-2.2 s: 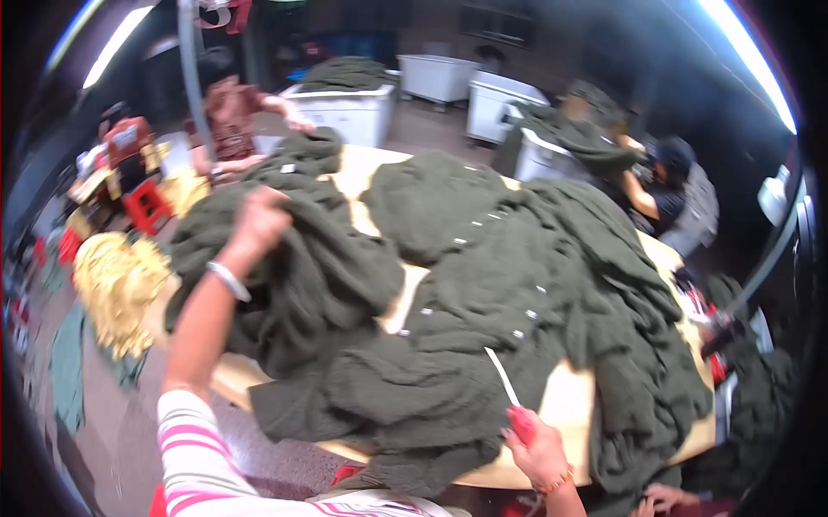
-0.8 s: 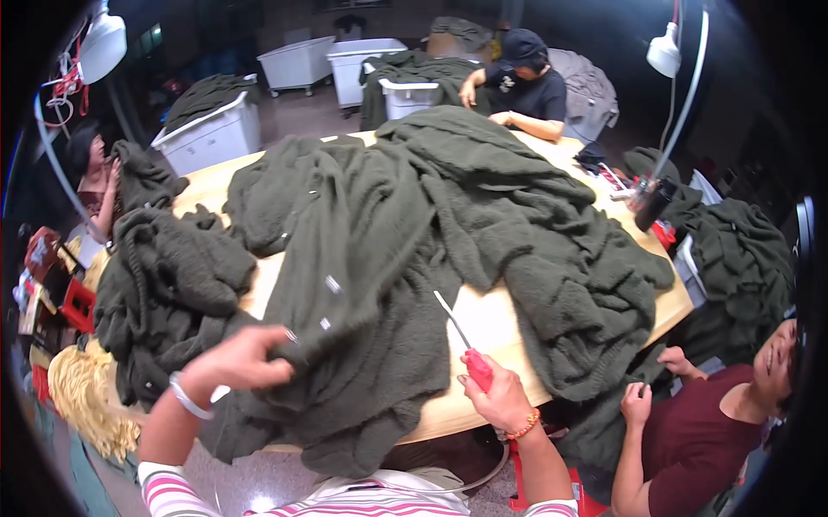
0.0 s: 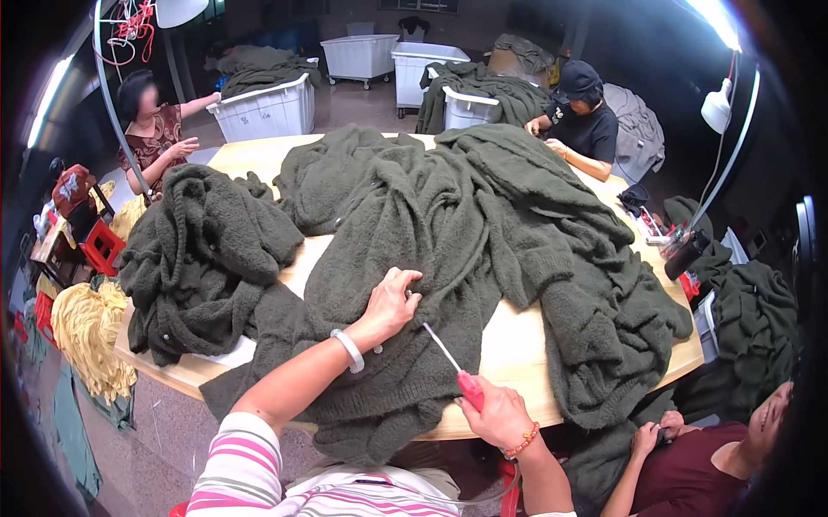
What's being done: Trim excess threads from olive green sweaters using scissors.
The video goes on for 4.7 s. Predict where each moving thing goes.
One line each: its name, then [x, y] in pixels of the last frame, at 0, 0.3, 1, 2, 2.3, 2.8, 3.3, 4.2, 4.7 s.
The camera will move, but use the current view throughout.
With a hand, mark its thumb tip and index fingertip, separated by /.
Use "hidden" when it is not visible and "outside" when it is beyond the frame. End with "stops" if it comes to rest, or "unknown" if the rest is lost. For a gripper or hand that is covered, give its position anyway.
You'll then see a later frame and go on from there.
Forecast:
red air blow gun with thin metal nozzle: [468, 386] [458, 387] [458, 391] [460, 398] [462, 406] [456, 420] [456, 410] [468, 399] [470, 387]
olive green buttoned sweater: [395, 252] [395, 260] [394, 268] [390, 282] [390, 284] [397, 272] stops
left hand: [417, 296]/[417, 276] [403, 302]/[403, 292] [396, 334]/[393, 318] [382, 338]/[384, 324] [379, 369]/[383, 357] [383, 354]/[385, 347] [377, 345]/[381, 336] [393, 316]/[389, 321] [410, 300]/[403, 295]
right hand: [462, 399]/[467, 378] [451, 402]/[457, 381] [450, 407]/[456, 383] [450, 410]/[458, 389] [454, 419]/[457, 397] [450, 435]/[452, 415] [447, 424]/[450, 402] [458, 417]/[467, 398] [460, 403]/[470, 386]

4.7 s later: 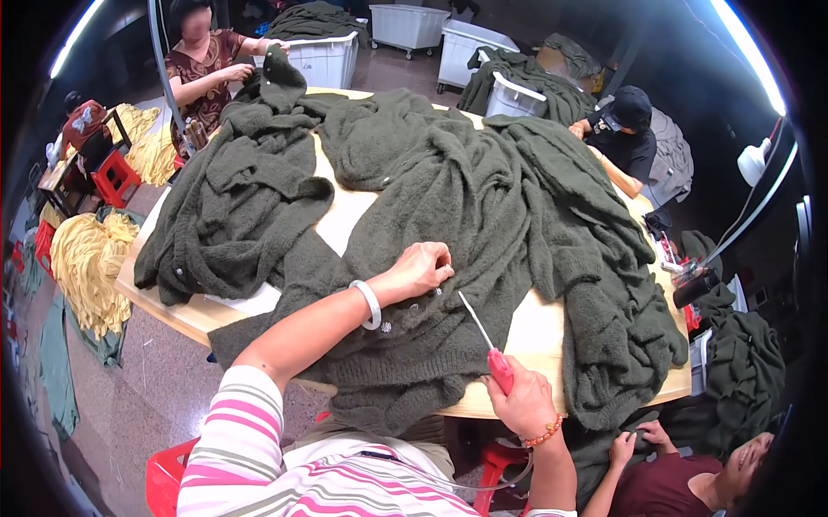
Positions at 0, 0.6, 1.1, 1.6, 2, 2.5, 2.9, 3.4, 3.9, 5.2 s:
red air blow gun with thin metal nozzle: [499, 367] [464, 404] [484, 392] [506, 383] [516, 383] [515, 372] [498, 386] [483, 395] [477, 393] [491, 363]
olive green buttoned sweater: [433, 239] [417, 251] [417, 239] [406, 214] [430, 212] [426, 234] [419, 241] [421, 244] [420, 245] [424, 230]
left hand: [449, 273]/[442, 266] [386, 338]/[386, 335] [340, 320]/[344, 278] [255, 230]/[242, 209] [445, 281]/[457, 252] [354, 330]/[361, 316] [429, 329]/[415, 294] [431, 321]/[427, 314] [429, 318]/[426, 316] [447, 299]/[444, 293]
right hand: [488, 381]/[499, 366] [458, 420]/[460, 400] [474, 402]/[478, 383] [494, 392]/[503, 374] [503, 391]/[511, 373] [503, 382]/[510, 365] [487, 396]/[496, 379] [474, 407]/[482, 387] [473, 405]/[476, 387] [484, 375]/[490, 357]

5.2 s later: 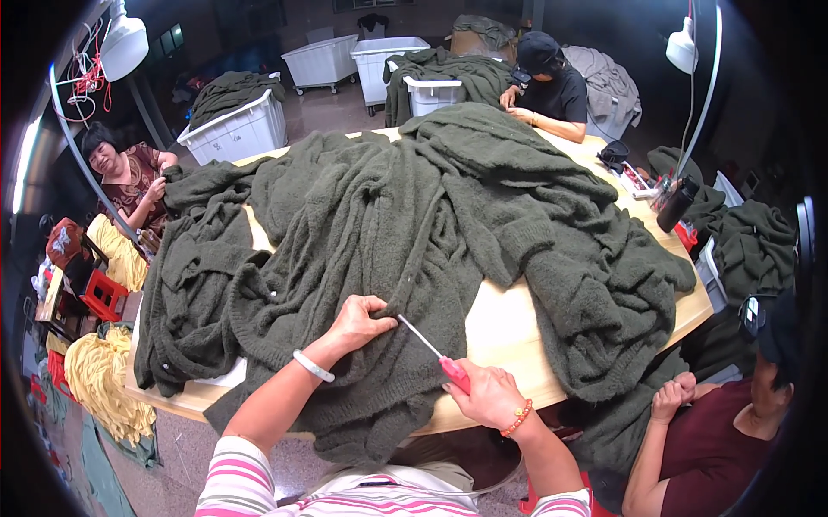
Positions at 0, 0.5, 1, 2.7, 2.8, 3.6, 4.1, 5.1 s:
red air blow gun with thin metal nozzle: [454, 372] [471, 355] [460, 357] [457, 345] [457, 345] [455, 344] [474, 352] [480, 355]
olive green buttoned sweater: [349, 265] [355, 257] [354, 259] [349, 260] [349, 260] [358, 259] [361, 247] [359, 255]
left hand: [394, 323]/[391, 317] [410, 292]/[402, 288] [403, 295]/[401, 292] [405, 291]/[406, 292] [404, 289]/[406, 290] [400, 287]/[399, 283] [405, 270]/[401, 271] [404, 261]/[402, 262]
right hand: [449, 387]/[453, 367] [464, 369]/[471, 350] [456, 370]/[463, 354] [452, 360]/[461, 345] [451, 360]/[460, 345] [449, 359]/[460, 346] [463, 367]/[472, 349] [470, 369]/[479, 350]

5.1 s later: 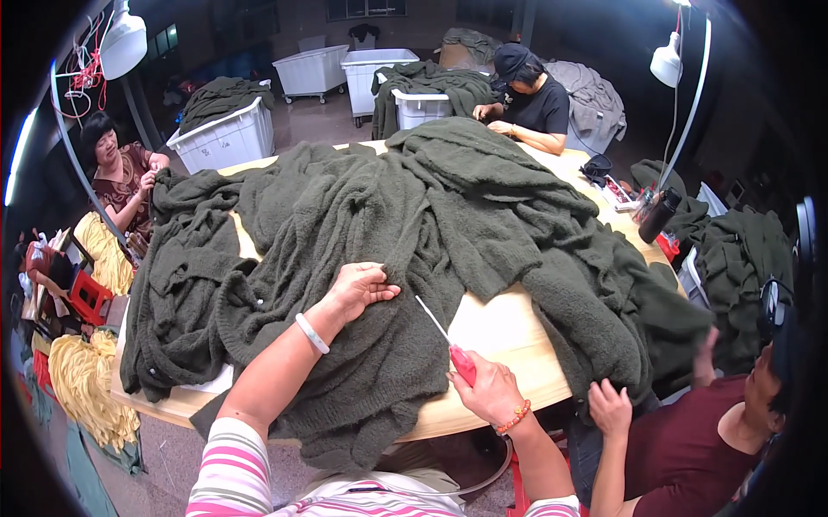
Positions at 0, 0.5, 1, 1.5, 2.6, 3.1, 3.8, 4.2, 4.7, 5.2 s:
red air blow gun with thin metal nozzle: [461, 362] [456, 361] [452, 365] [460, 357] [453, 364] [466, 362] [459, 334] [444, 312] [470, 363] [424, 375]
olive green buttoned sweater: [343, 265] [341, 268] [343, 266] [342, 268] [343, 266] [329, 278] [343, 274] [335, 273] [307, 291] [326, 301]
left hand: [386, 271]/[384, 273] [391, 278]/[390, 278] [390, 289]/[394, 290] [389, 283]/[394, 290] [393, 293]/[391, 290] [408, 302]/[403, 308] [413, 297]/[411, 298] [414, 290]/[409, 300] [312, 284]/[311, 293] [245, 332]/[234, 317]
right hand: [451, 376]/[459, 358] [447, 375]/[452, 355] [445, 381]/[455, 364] [450, 372]/[458, 352] [445, 378]/[451, 359] [459, 376]/[456, 358] [459, 363]/[457, 348] [458, 360]/[458, 346] [456, 377]/[456, 360] [415, 391]/[422, 373]

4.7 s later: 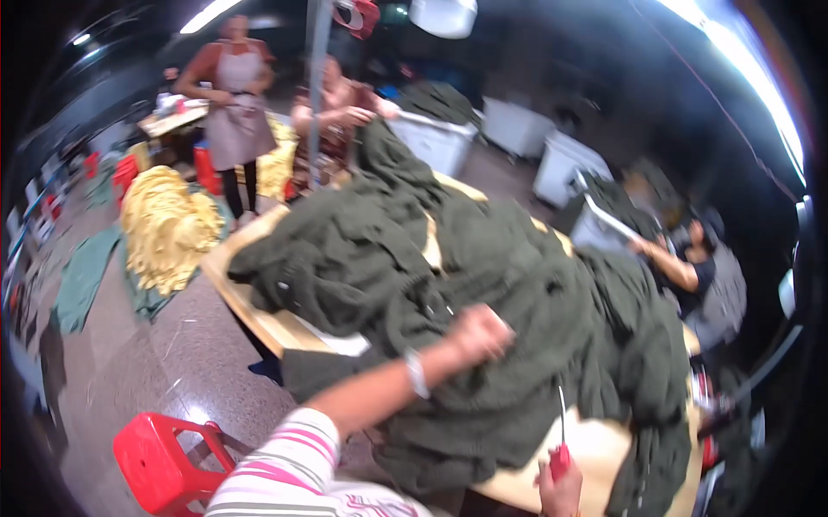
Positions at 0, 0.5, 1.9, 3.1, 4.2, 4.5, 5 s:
red air blow gun with thin metal nozzle: [559, 460] [532, 450] [512, 356] hidden [526, 386] [531, 388] [551, 333]
olive green buttoned sweater: [498, 336] [488, 349] [521, 310] [508, 284] [496, 345] [518, 347] [521, 308]
left hand: [506, 334]/[499, 340] [408, 323]/[403, 304] [483, 367]/[486, 354] [507, 389]/[509, 372] [462, 392]/[472, 376] [472, 391]/[480, 373] [482, 390]/[488, 375]
right hand: [543, 465]/[550, 453] [518, 457]/[529, 448] [496, 364]/[493, 355] [544, 374]/[539, 372] [522, 385]/[513, 378] [528, 386]/[521, 377] [537, 382]/[537, 372]

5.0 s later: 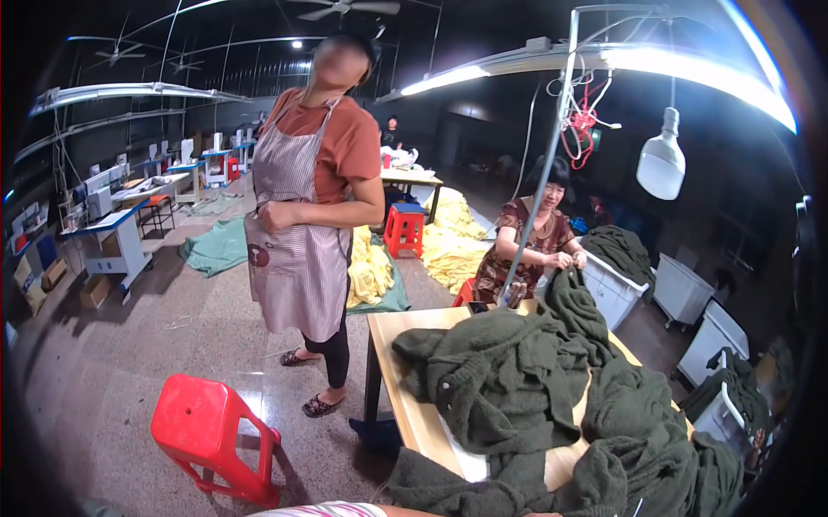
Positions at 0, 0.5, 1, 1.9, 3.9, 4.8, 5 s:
red air blow gun with thin metal nozzle: [638, 508] [639, 509] [636, 513] outside hidden outside hidden
olive green buttoned sweater: [627, 478] [627, 478] [624, 480] [605, 508] hidden outside [706, 504]

